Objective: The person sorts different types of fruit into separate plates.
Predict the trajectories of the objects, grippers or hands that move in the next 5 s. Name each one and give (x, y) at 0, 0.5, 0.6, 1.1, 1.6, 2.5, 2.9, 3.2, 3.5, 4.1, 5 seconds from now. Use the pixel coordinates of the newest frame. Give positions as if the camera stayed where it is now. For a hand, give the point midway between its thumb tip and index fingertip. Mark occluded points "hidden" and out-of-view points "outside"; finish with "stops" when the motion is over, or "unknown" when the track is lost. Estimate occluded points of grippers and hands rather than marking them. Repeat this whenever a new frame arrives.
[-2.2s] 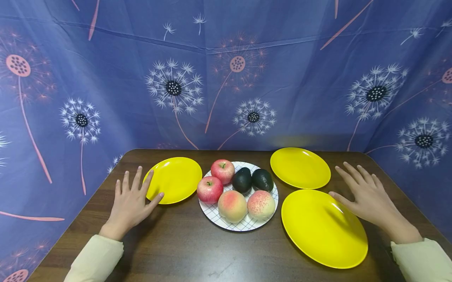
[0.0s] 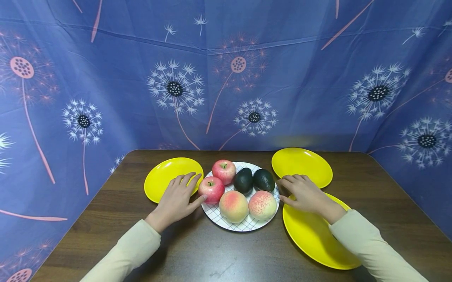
red apple: (211, 190) (211, 190) (211, 190) (211, 190) (211, 190) (212, 190) (208, 186) (203, 181) (197, 177) (180, 175) (164, 177)
left hand: (206, 188) (212, 190) (213, 191) (215, 193) (218, 193) (218, 192) (214, 188) (209, 184) (201, 179) (185, 175) (168, 177)

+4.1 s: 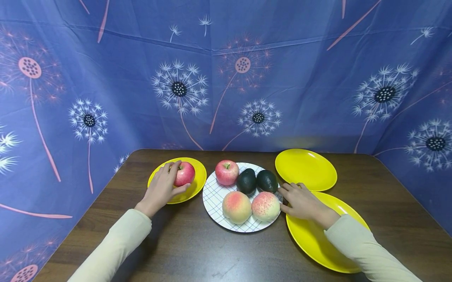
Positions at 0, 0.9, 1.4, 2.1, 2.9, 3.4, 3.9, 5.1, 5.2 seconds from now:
red apple: (183, 175) (167, 176) stops
left hand: (188, 175) (171, 176) (170, 178) (170, 179) (173, 174) (183, 170) (197, 170) (224, 174) (226, 174)

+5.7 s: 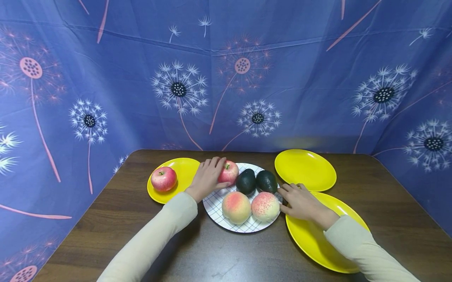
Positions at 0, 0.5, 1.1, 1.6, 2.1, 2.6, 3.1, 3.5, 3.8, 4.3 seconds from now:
red apple: (227, 173) (227, 173) (227, 173) (226, 173) (225, 172) (219, 168) (209, 164) (201, 164) (196, 164) (192, 166)
left hand: (232, 172) (234, 173) (235, 173) (234, 174) (233, 172) (226, 168) (216, 166) (207, 164) (204, 164) (199, 165)

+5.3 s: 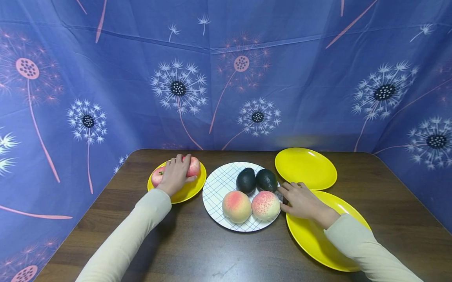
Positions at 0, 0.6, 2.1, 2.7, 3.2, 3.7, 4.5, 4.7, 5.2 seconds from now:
left hand: (197, 167) (196, 168) (197, 164) (203, 163) (210, 172) (213, 182) (216, 196) (215, 199) (214, 202)

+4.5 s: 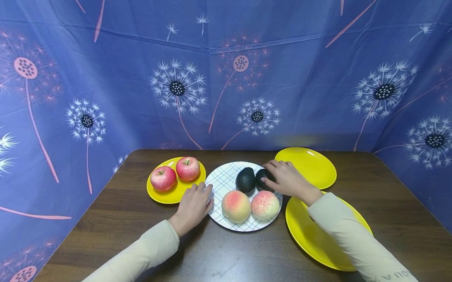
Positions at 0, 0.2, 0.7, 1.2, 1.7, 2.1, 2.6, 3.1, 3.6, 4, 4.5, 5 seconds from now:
dark green avocado: (266, 180) (266, 180) (266, 180) (265, 180) (265, 180) (265, 179) (268, 176) (273, 171) (283, 165) (294, 163) (307, 162) (314, 163)
right hand: (267, 174) (266, 174) (264, 175) (263, 177) (263, 178) (263, 178) (266, 176) (273, 171) (284, 164) (294, 162) (308, 160) (315, 161)

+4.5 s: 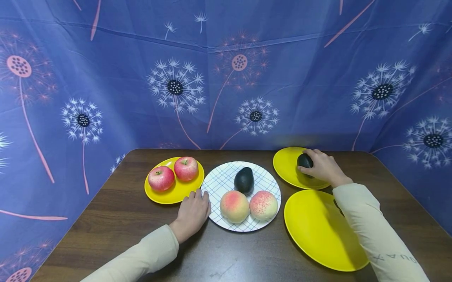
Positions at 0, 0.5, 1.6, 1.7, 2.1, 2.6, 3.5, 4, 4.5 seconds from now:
dark green avocado: (306, 162) (313, 163) stops
right hand: (307, 160) (314, 161) (316, 163) (316, 163) (317, 162) (315, 160) (296, 159) (278, 167) (264, 172)

